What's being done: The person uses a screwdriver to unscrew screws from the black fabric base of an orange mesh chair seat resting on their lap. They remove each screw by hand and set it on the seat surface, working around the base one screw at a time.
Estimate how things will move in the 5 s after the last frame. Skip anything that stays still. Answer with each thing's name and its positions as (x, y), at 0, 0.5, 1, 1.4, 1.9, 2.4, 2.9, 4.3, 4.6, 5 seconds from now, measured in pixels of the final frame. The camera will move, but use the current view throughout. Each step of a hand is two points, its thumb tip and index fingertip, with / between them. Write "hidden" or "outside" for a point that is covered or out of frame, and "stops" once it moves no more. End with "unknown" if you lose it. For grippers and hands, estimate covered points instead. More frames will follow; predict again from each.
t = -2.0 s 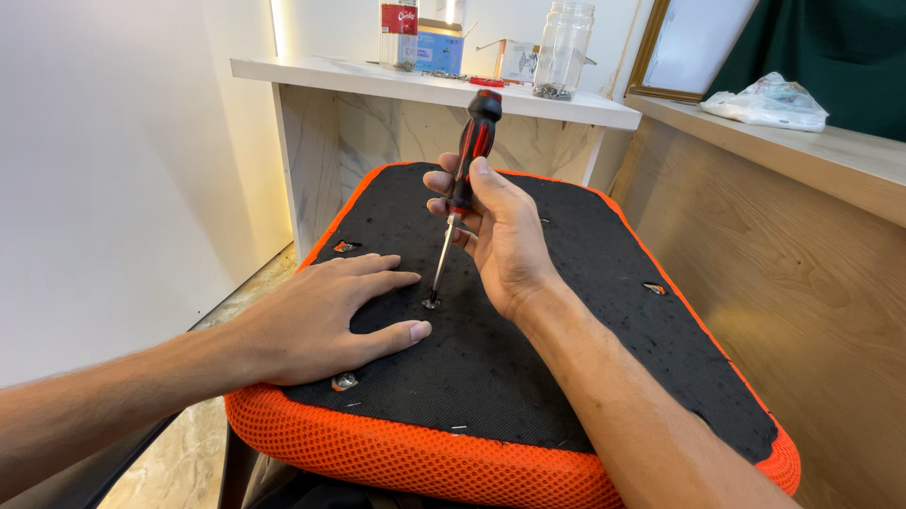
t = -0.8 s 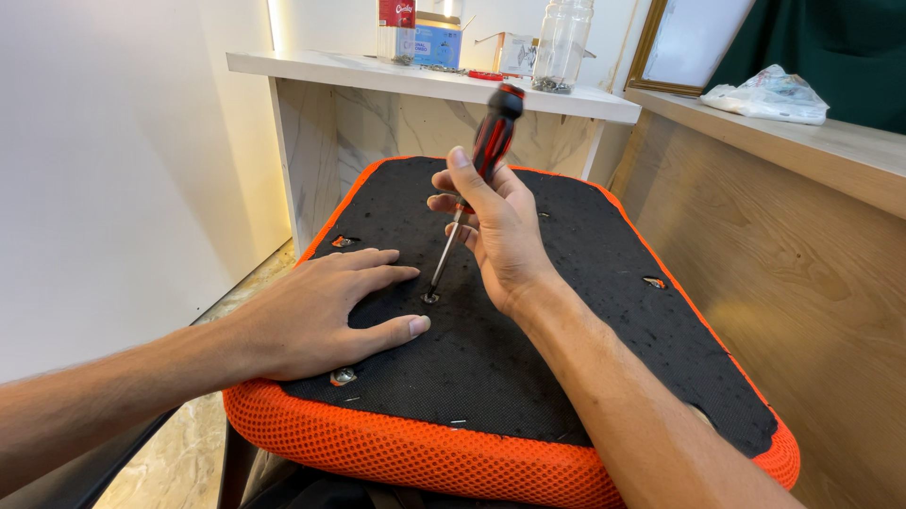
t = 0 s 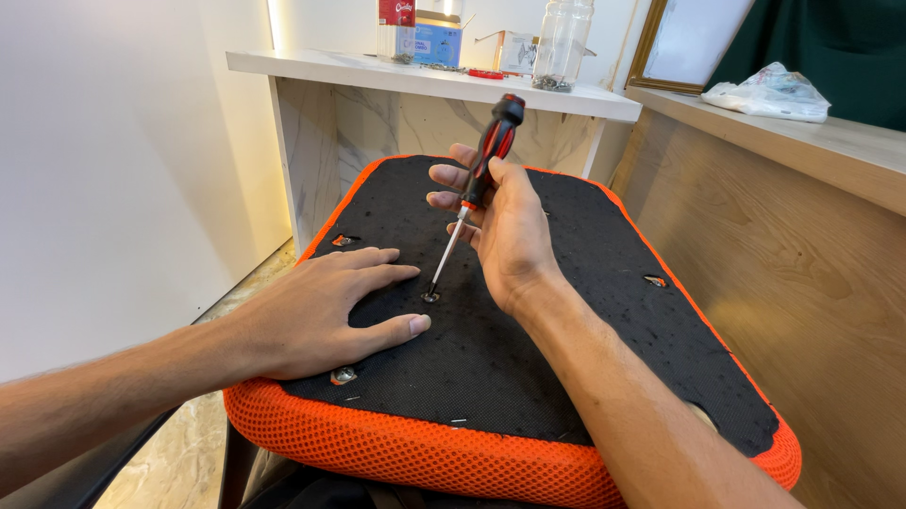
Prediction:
red and black screwdriver: (474, 188) (464, 186) (478, 194) (480, 195) (487, 196) (491, 199) (476, 185) (470, 184) (470, 193) (483, 196)
right hand: (500, 158)/(453, 154) (482, 155)/(443, 161) (495, 152)/(459, 167) (484, 157)/(462, 172) (486, 148)/(468, 166) (480, 158)/(469, 170) (468, 154)/(462, 171) (469, 155)/(456, 166) (495, 161)/(458, 163) (502, 152)/(466, 162)

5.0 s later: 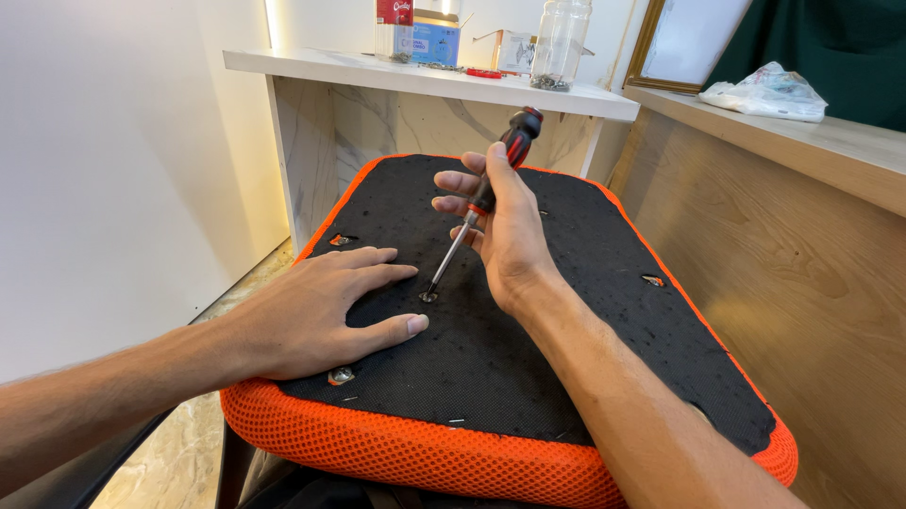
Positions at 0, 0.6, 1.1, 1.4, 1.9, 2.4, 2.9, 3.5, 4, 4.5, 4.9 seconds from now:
red and black screwdriver: (481, 197) (464, 190) (468, 190) (483, 199) (472, 184) (461, 185) (464, 183) (456, 180) (465, 185) (464, 186) (478, 195)
right hand: (500, 152)/(464, 162) (488, 159)/(456, 160) (489, 156)/(445, 162) (478, 156)/(464, 171) (461, 158)/(454, 174) (480, 155)/(453, 164) (475, 152)/(454, 159) (474, 163)/(450, 159) (486, 156)/(450, 161) (477, 155)/(452, 156) (494, 154)/(465, 158)

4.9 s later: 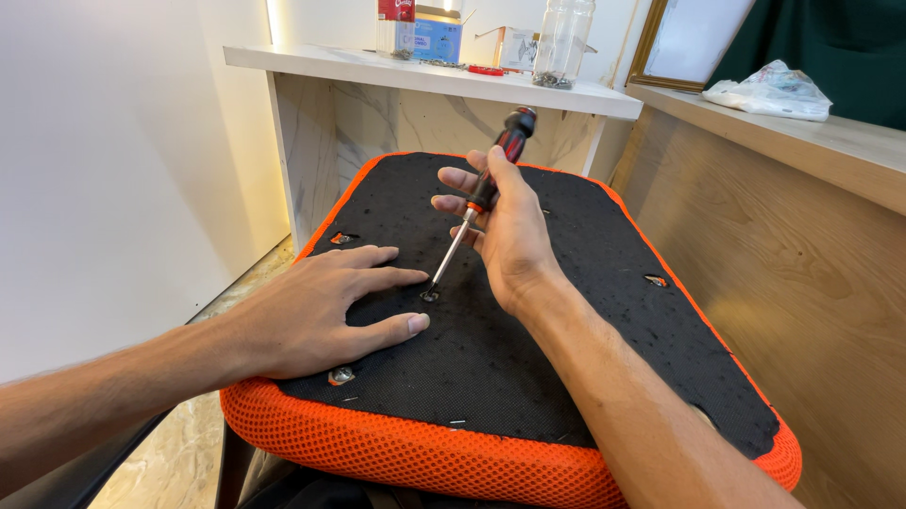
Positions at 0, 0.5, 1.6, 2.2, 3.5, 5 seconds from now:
red and black screwdriver: (481, 194) (478, 191) (467, 188) (461, 182) (484, 193) (487, 199)
right hand: (498, 152)/(468, 156) (492, 151)/(456, 162) (496, 152)/(454, 157) (478, 150)/(448, 156) (495, 148)/(465, 161) (481, 159)/(469, 173)

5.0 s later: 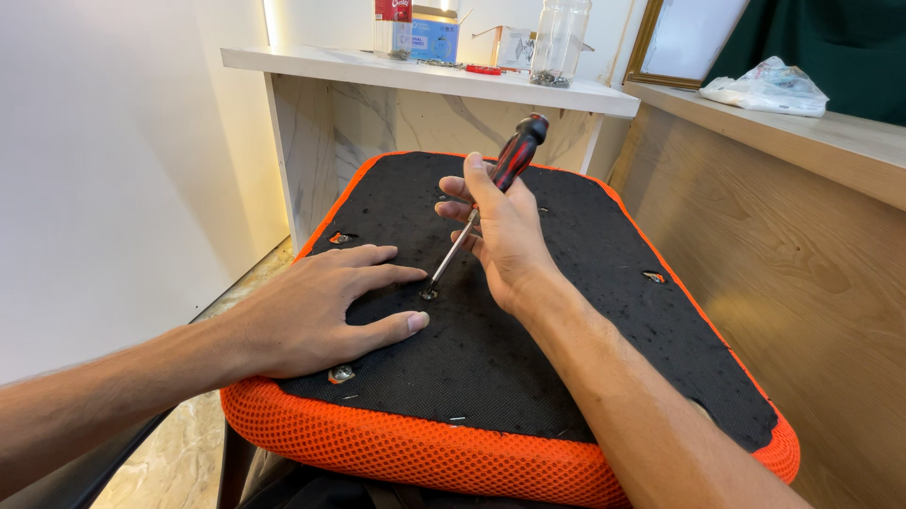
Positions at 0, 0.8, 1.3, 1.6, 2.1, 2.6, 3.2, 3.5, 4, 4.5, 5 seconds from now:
red and black screwdriver: (486, 198) (499, 206) (556, 203) (620, 202) (613, 244) stops
small black screw: (430, 287) (430, 287) (440, 290) (431, 291) (445, 274) (459, 256) hidden hidden hidden (508, 248) (513, 254)
left hand: (416, 326)/(417, 272) (408, 316)/(417, 293) (427, 290)/(433, 283) (413, 290)/(413, 284) (422, 302)/(379, 297) (446, 264)/(445, 256) (496, 286)/(498, 269) (496, 286)/(497, 274) (477, 274)/(494, 261) (506, 253)/(511, 234) (481, 289)/(488, 243)
right hand: (478, 158)/(467, 172) (528, 163)/(490, 164) (612, 145)/(580, 152) (671, 138)/(645, 148) (638, 203)/(624, 209) (627, 202)/(615, 208) (628, 199)/(613, 206) (627, 199)/(612, 206) (629, 196)/(612, 205) (627, 195)/(610, 204) (656, 186)/(628, 203)

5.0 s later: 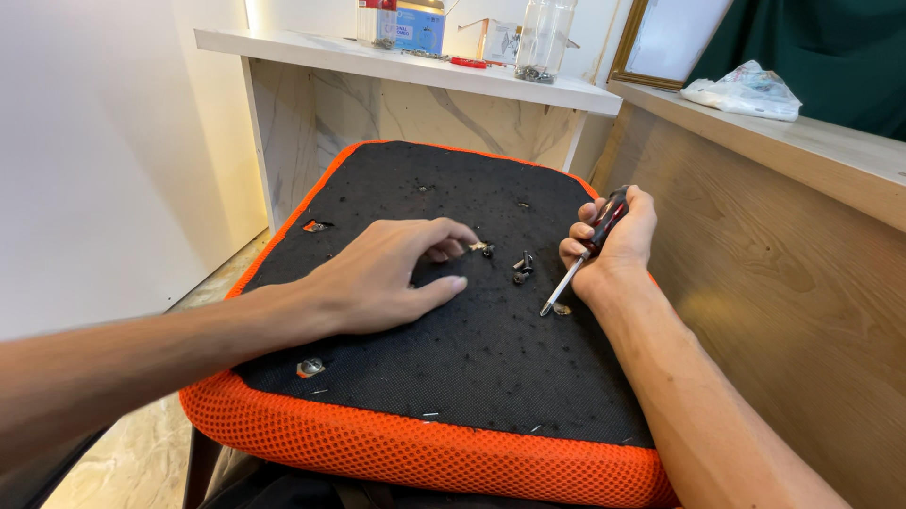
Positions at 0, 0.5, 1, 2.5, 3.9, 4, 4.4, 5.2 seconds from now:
red and black screwdriver: (589, 245) (591, 226) (622, 275) (685, 314) (671, 194) (670, 196) (681, 201) (684, 202)
left hand: (459, 286)/(467, 241) (328, 363)/(352, 298) (347, 346)/(357, 299) (363, 242)/(321, 209) (636, 332)/(620, 294) (636, 330)/(623, 293) (637, 326)/(613, 304) (638, 323)/(619, 297)
right hand: (635, 188)/(608, 204) (641, 168)/(610, 174) (616, 197)/(596, 217) (672, 260)/(663, 291) (677, 150)/(712, 101) (672, 163)/(709, 105) (679, 172)/(714, 111) (698, 142)/(716, 105)

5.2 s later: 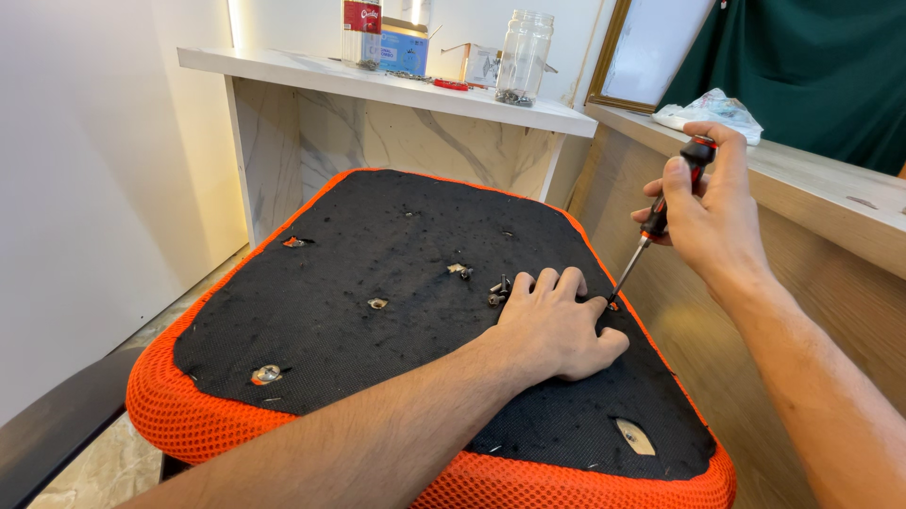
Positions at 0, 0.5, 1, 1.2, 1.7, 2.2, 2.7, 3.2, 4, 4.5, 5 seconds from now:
red and black screwdriver: (655, 222) (649, 223) (650, 220) (650, 221) (661, 222) (685, 227) (679, 227) (673, 227) (674, 226) stops
right hand: (668, 165)/(685, 130) (719, 148)/(648, 166) (706, 155)/(645, 174) (713, 145)/(650, 178) (727, 167)/(667, 179) (758, 194)/(692, 200) (744, 200)/(686, 205) (725, 206)/(669, 210) (734, 205)/(667, 210) (724, 204)/(670, 211) (736, 210)/(688, 211)

